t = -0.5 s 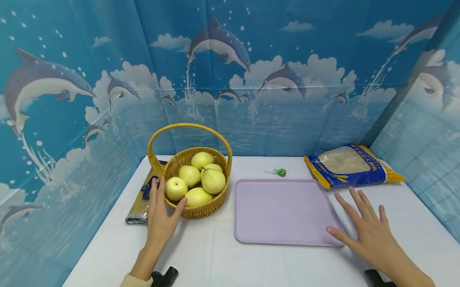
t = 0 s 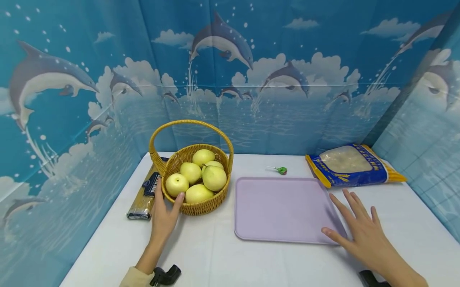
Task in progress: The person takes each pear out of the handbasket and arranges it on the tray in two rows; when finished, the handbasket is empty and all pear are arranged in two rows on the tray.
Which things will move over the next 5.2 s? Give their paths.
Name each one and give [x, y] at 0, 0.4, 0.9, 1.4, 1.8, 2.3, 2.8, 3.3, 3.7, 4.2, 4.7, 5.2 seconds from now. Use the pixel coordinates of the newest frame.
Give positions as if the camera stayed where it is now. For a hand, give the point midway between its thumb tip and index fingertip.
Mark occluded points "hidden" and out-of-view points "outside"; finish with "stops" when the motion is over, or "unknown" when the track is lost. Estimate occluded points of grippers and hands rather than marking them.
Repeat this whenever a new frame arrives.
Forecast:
yellow-green pear: [214, 179] [214, 179] [214, 179] [214, 179] [214, 179] [214, 179] [213, 178] [212, 178] [212, 178] [222, 176] [246, 164] [247, 181]
right hand: [334, 212] [329, 212] [303, 210] [268, 196] [244, 188] [221, 179] [216, 176] [217, 175] [217, 175] [228, 173] [253, 162] [255, 176]

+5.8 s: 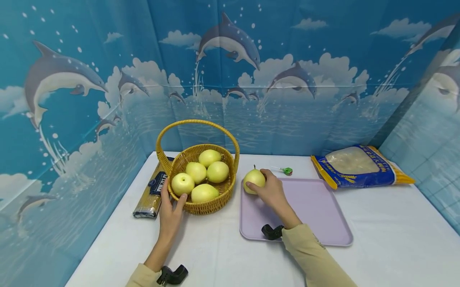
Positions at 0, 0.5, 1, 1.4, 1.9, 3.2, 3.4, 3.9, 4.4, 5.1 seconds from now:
right hand: [262, 176] [259, 178] [259, 169] [249, 167] [227, 182] [195, 177] [194, 177] [191, 175] [185, 176] [184, 179]

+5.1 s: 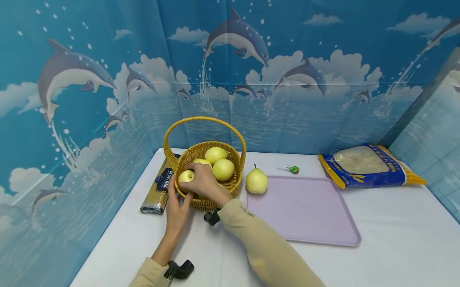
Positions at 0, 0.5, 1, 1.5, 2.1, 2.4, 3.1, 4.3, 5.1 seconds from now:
yellow-green pear: [188, 180] [192, 175] [200, 175] [221, 179] [258, 177] [272, 172] [288, 180] stops
right hand: [190, 176] [195, 169] [204, 167] [224, 172] [262, 169] [278, 163] [295, 172] [295, 174] [272, 173]

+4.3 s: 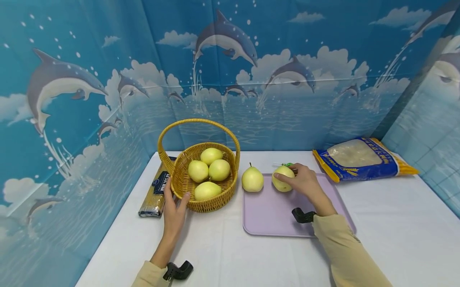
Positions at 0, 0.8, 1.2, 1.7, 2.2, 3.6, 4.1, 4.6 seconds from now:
yellow-green pear: [208, 191] [208, 191] [208, 191] [208, 191] [208, 191] [202, 191] [202, 190] [206, 180]
right hand: [290, 171] [265, 171] [246, 181] [222, 182] [209, 179] [205, 190] [204, 189] [209, 178]

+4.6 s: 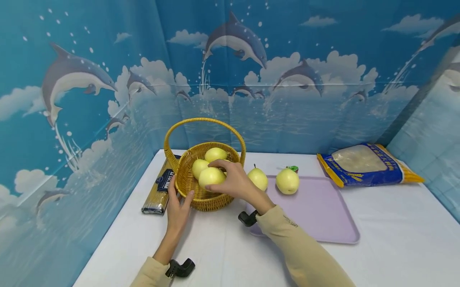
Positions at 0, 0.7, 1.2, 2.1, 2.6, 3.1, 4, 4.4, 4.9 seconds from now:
yellow-green pear: [212, 179] [248, 178] [292, 171] [323, 178] [321, 181] [315, 182] [319, 180] stops
right hand: [214, 177] [250, 177] [295, 166] [329, 172] [327, 178] [320, 180] [324, 177] [320, 170] [297, 176]

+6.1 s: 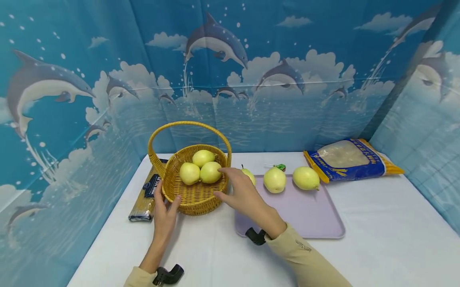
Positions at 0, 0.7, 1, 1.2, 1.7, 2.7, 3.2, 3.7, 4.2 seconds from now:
yellow-green pear: [211, 172] [211, 172] [211, 172] [211, 172] [209, 172] [203, 176] [198, 184] [196, 187] [197, 182]
right hand: [223, 181] [210, 171] [209, 171] [209, 171] [209, 168] [208, 175] [204, 184] [202, 187] [202, 181]

